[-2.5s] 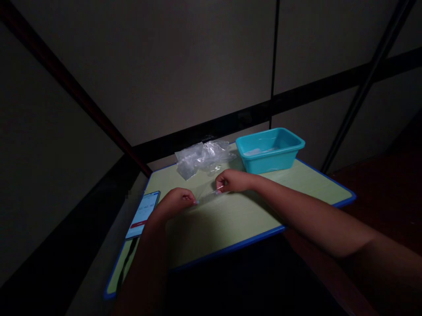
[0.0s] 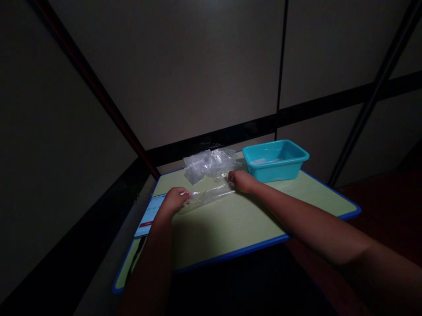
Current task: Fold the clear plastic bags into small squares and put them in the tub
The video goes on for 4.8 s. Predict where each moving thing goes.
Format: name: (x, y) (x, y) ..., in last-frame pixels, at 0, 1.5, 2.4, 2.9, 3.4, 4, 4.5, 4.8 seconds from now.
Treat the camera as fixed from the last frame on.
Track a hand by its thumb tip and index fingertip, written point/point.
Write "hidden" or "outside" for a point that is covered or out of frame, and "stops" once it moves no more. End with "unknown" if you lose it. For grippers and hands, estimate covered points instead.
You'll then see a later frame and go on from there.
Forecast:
left hand: (192, 194)/(190, 198) (190, 191)/(190, 196) (191, 192)/(190, 195) (187, 187)/(183, 183) (232, 205)/(229, 188) (234, 201)/(229, 189) (222, 198)/(215, 188) (209, 194)/(200, 187)
right hand: (234, 183)/(229, 181) (235, 182)/(229, 173) (221, 194)/(219, 182) unknown

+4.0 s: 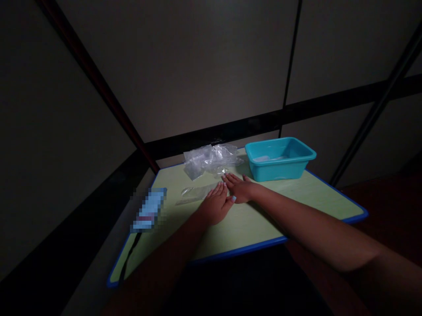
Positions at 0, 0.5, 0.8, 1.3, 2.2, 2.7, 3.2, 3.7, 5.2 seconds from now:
left hand: (234, 198)/(229, 186) (221, 195)/(215, 185) (209, 190)/(199, 182) (200, 186)/(187, 179) (207, 190)/(203, 182) (208, 190)/(203, 181) unknown
right hand: (225, 198)/(221, 178) (219, 200)/(222, 177) (218, 201)/(222, 176) (218, 201)/(222, 176) (211, 214)/(208, 189) (218, 216)/(223, 189) (221, 192)/(222, 174) (219, 190)/(221, 174) (221, 203)/(222, 176)

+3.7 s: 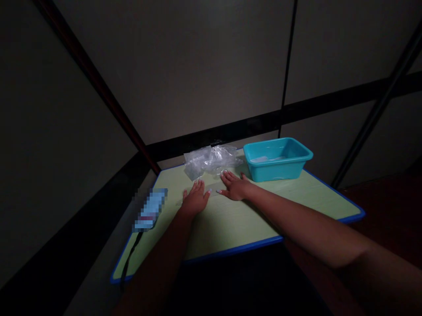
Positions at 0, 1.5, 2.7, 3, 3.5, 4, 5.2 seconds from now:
left hand: (209, 191)/(204, 182) (224, 192)/(225, 179) (207, 201)/(208, 189) (192, 205)/(191, 193) (206, 203)/(199, 190) (233, 181)/(224, 174) (227, 190)/(220, 179)
right hand: (218, 191)/(220, 175) (220, 203)/(221, 176) unknown

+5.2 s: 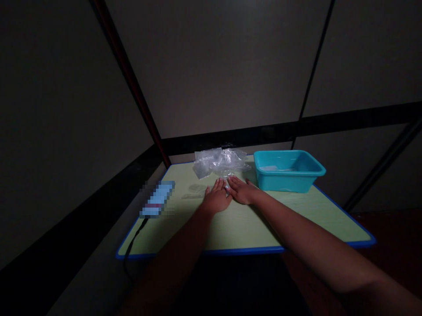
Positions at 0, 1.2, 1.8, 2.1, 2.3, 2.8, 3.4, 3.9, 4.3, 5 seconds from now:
left hand: (231, 193)/(226, 181) (198, 186)/(192, 181) (192, 185)/(191, 185) (192, 184)/(192, 183) (193, 185)/(191, 185) (193, 183)/(192, 183) (191, 185)/(195, 184) (191, 187)/(194, 186) (192, 189)/(194, 189) (193, 190)/(196, 190)

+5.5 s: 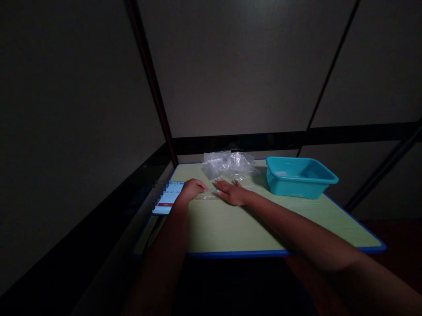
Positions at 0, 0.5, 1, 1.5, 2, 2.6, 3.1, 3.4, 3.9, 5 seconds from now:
left hand: (204, 191)/(207, 190) (202, 188)/(208, 183) (233, 190)/(226, 180) (234, 191)/(224, 180) (221, 189)/(210, 186) (221, 187)/(212, 182) (220, 188)/(209, 185) (215, 189)/(201, 184) (207, 183)/(196, 178) (201, 170)/(209, 178)
right hand: (217, 194)/(214, 183) (213, 197)/(212, 185) (217, 204)/(212, 186) (218, 205)/(211, 187) (215, 201)/(213, 185) (214, 201)/(212, 185) (214, 201)/(213, 185) (212, 201)/(213, 185) (211, 201)/(212, 183) (238, 176)/(237, 175)

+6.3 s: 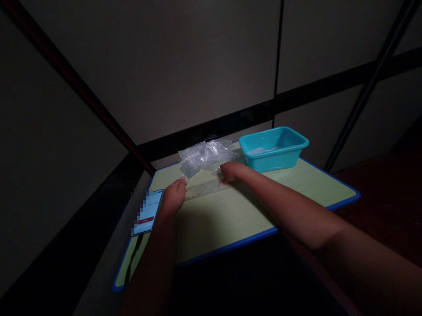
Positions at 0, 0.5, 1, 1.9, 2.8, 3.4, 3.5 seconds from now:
left hand: (184, 177)/(187, 185) (186, 178)/(189, 185) (191, 182)/(192, 190) (200, 188)/(196, 195) (194, 188)/(195, 195) stops
right hand: (222, 187)/(224, 174) (219, 183)/(225, 173) (230, 178)/(229, 174) (211, 175)/(207, 172) (194, 182)/(194, 189) (197, 180)/(191, 182) (197, 179)/(191, 179)

